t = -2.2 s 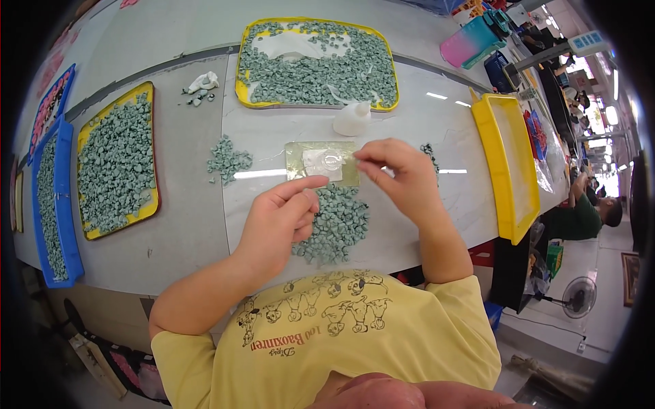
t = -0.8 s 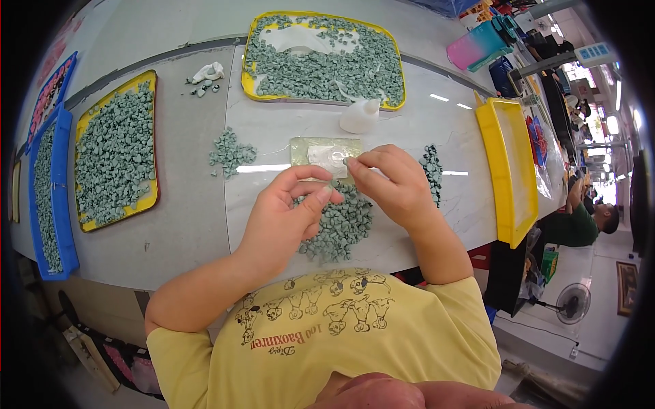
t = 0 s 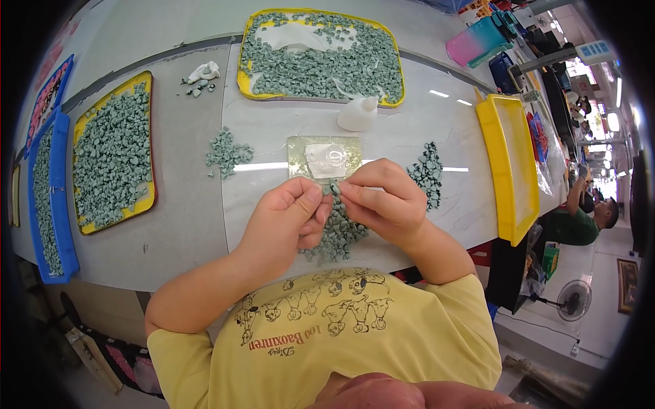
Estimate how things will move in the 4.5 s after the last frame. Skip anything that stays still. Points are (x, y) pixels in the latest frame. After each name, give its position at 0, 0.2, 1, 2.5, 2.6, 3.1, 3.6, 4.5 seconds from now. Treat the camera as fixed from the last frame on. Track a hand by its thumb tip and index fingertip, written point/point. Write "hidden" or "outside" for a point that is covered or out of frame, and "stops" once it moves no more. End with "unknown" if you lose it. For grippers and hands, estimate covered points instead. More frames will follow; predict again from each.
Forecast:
small green and black plastic part: hidden hidden hidden (340, 188) (340, 189) (344, 156) (344, 159) (339, 181)
left hand: (315, 186)/(320, 202) (317, 189)/(322, 204) (326, 198)/(324, 207) (334, 195)/(335, 199) (332, 194)/(336, 200) (310, 183)/(319, 197) (310, 180)/(319, 183) (311, 181)/(314, 200)
right hand: (348, 197)/(345, 188) (344, 200)/(342, 191) (343, 204)/(343, 197) (354, 203)/(351, 191) (357, 203)/(352, 191) (367, 176)/(355, 159) (354, 173)/(353, 160) (346, 189)/(348, 181)

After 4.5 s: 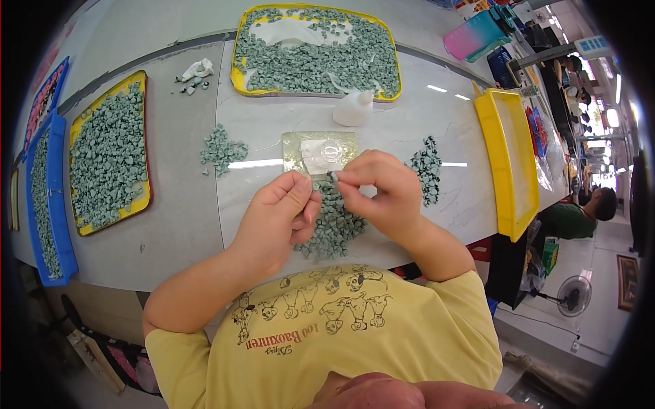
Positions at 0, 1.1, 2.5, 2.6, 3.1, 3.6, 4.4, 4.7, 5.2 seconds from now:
small green and black plastic part: (334, 177) (317, 185) hidden hidden hidden hidden hidden hidden hidden
small green and black plastic part: hidden hidden (387, 147) (366, 164) (339, 176) (335, 153) (394, 137) (447, 148) (458, 165)
left hand: (305, 177)/(308, 197) (307, 191)/(310, 201) (316, 176)/(328, 185) (321, 181)/(335, 189) (324, 194)/(335, 190) (308, 189)/(314, 180) (304, 167)/(313, 178) (352, 146)/(354, 154) (390, 175)/(393, 170)
right hand: (341, 186)/(343, 177) (332, 192)/(323, 181) (392, 156)/(394, 143) (371, 171)/(374, 156) (352, 194)/(345, 176) (357, 174)/(343, 154) (395, 148)/(393, 145) (457, 156)/(451, 153) (467, 173)/(458, 169)

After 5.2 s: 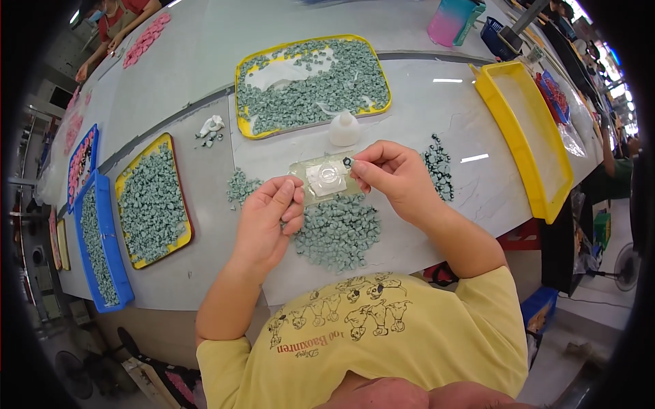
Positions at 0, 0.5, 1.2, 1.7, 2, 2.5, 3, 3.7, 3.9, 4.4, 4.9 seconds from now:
small green and black plastic part: (348, 162) (306, 169) (283, 185) (271, 195) (267, 200) (259, 199) (260, 203) hidden hidden hidden hidden
small green and black plastic part: hidden hidden hidden hidden hidden hidden hidden hidden (384, 134) (277, 196) (276, 199)
left hand: (289, 187)/(297, 182) (277, 191)/(290, 184) (265, 189)/(271, 192) (261, 192)/(265, 204) (256, 195)/(259, 209) (248, 199)/(252, 210) (253, 204)/(257, 211) (283, 209)/(292, 216) (267, 197)/(279, 198) (277, 204)/(293, 207) (270, 210)/(279, 202)
right hand: (358, 166)/(354, 165) (313, 172)/(313, 170) (293, 189)/(286, 181) (288, 206)/(273, 195) (282, 209)/(269, 200) (275, 212)/(261, 205) (271, 211)/(259, 202) (401, 138)/(404, 129) (384, 142)/(386, 131) (298, 203)/(280, 193) (289, 205)/(276, 196)

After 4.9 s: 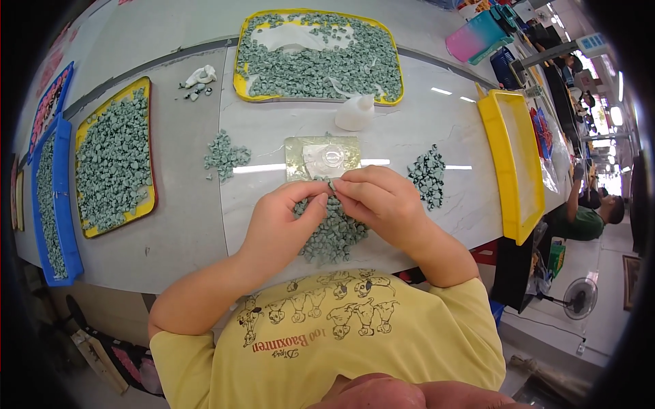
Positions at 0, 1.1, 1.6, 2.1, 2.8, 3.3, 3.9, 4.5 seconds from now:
small green and black plastic part: (331, 186) (330, 163) (328, 179) (315, 194) (307, 203) (312, 205) hidden hidden
left hand: (322, 200)/(329, 191) (285, 168)/(299, 185) (299, 174)/(304, 208) (299, 181)/(305, 216) (291, 189)/(301, 224) (299, 197)/(305, 221) (321, 204)/(327, 218) (317, 193)/(330, 204)
right hand: (345, 198)/(340, 184) (340, 167)/(340, 165) (336, 188)/(337, 176) (329, 209)/(323, 197) (315, 211)/(315, 205) (319, 212)/(314, 202) (417, 171)/(416, 161) (343, 197)/(335, 180)

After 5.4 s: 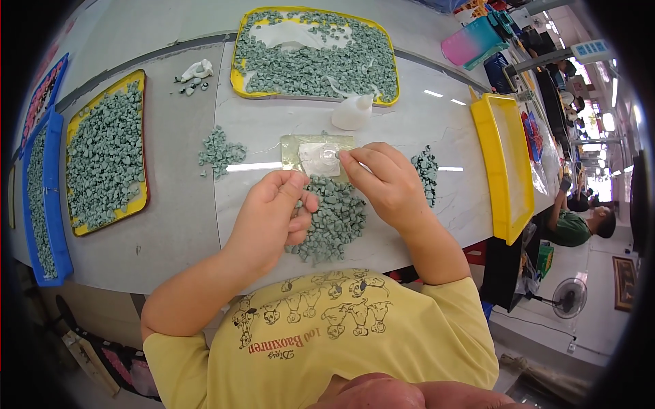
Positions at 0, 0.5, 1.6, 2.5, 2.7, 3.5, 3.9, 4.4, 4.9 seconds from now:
small green and black plastic part: (338, 154) (341, 156) (319, 188) (312, 193) (315, 182) (333, 194) hidden hidden hidden
left hand: (300, 180)/(308, 183) (301, 180)/(313, 178) (302, 178)/(303, 207) (296, 183)/(300, 206) (305, 185)/(313, 203) (328, 202)/(328, 212) (367, 213)/(356, 229) (384, 129)/(380, 121) (411, 141)/(404, 134)
right hand: (359, 177)/(347, 155) (352, 169)/(351, 157) (331, 201)/(328, 191) (324, 201)/(316, 186) (330, 195)/(322, 180) (344, 204)/(342, 197) (398, 166)/(391, 157) (449, 155)/(445, 146) (491, 148)/(487, 142)

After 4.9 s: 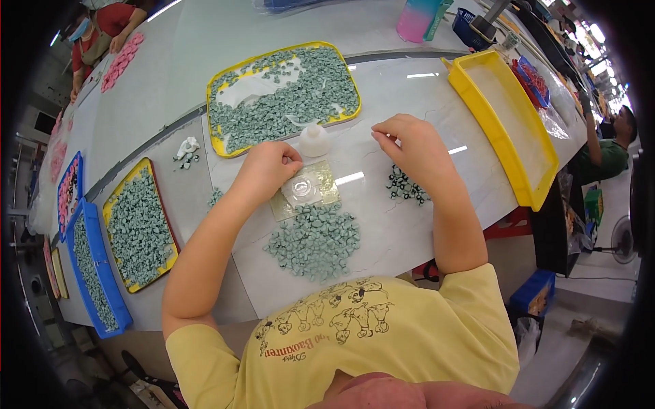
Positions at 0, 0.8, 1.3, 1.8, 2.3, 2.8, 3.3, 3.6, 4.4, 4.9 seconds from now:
pile of green and black plastic parts: (406, 184) (406, 184) (406, 184) (406, 184) (387, 188) (362, 190) (324, 193) stops
left hand: (298, 168)/(294, 163) (270, 207)/(271, 216) (265, 230)/(270, 232) (246, 227)/(249, 249) (245, 277)/(255, 292) (254, 265)/(258, 277) (236, 247)/(243, 259) (214, 232)/(221, 240) (226, 235)/(232, 242) (232, 238)/(239, 247)
right hand: (383, 135)/(381, 131) (299, 216)/(286, 203) (287, 236)/(273, 225) (396, 194)/(401, 135) (371, 242)/(370, 193) (354, 218)/(344, 210) (321, 221)/(322, 216) (281, 254)/(279, 246) (268, 260)/(266, 251) (258, 248)/(254, 240)

